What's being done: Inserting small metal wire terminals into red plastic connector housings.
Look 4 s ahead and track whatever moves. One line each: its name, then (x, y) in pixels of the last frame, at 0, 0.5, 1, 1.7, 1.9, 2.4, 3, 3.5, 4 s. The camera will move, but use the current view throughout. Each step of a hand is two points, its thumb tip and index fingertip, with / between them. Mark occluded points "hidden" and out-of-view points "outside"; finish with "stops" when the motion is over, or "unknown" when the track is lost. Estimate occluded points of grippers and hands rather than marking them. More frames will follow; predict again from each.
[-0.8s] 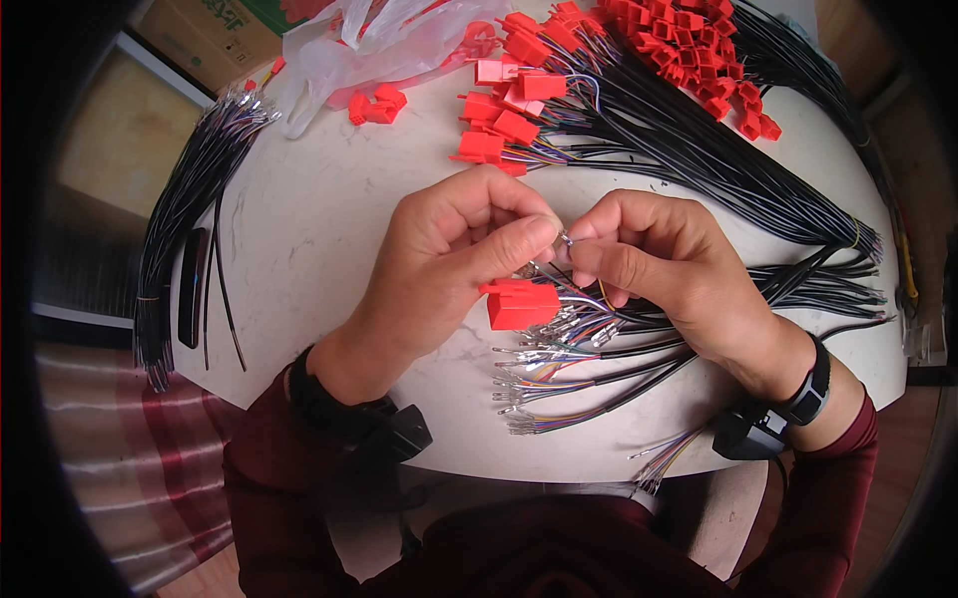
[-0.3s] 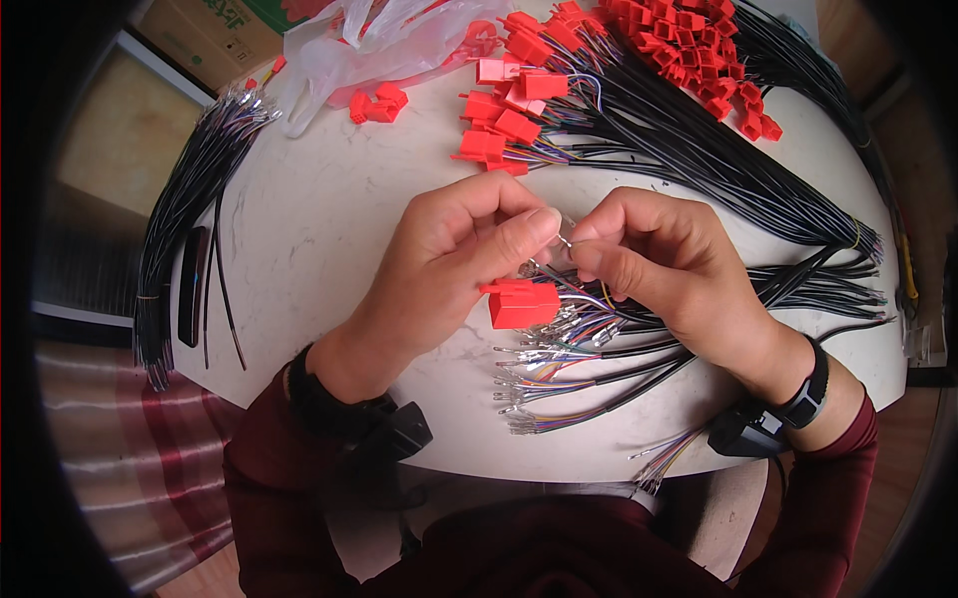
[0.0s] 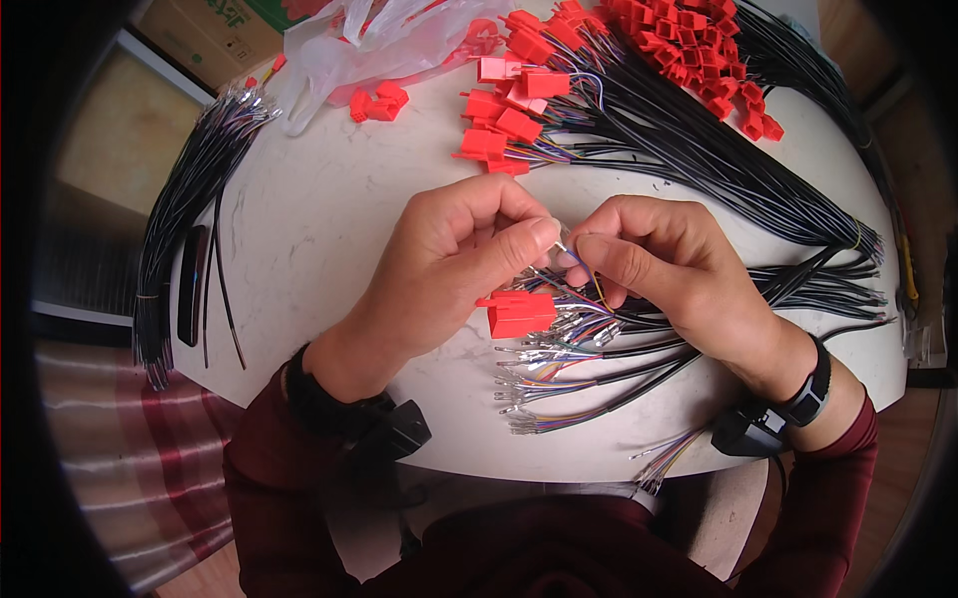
red plastic connector housing: (521, 312) (525, 312) (528, 244) (547, 254) (546, 242) (551, 253) (546, 241) (541, 243) (535, 235)
black cable with colored wires and metal terminals: (600, 295) (614, 295) (626, 282) (619, 279) (615, 278) (613, 291) (611, 298) (614, 296) (614, 280)
left hand: (545, 227)/(547, 242) (550, 228)/(562, 225) (490, 176)/(511, 195) (549, 298)/(559, 238) (552, 287)/(564, 231) (548, 287)/(566, 234) (546, 268)/(565, 226) (542, 258)/(544, 224) (526, 253)/(529, 208)
right hand: (592, 254)/(576, 265) (594, 250)/(589, 254) (616, 233)/(616, 235) (623, 243)/(622, 238) (625, 252)/(627, 241) (615, 254)/(620, 243) (619, 265)/(625, 255) (632, 268)/(635, 257) (633, 278)/(631, 259)

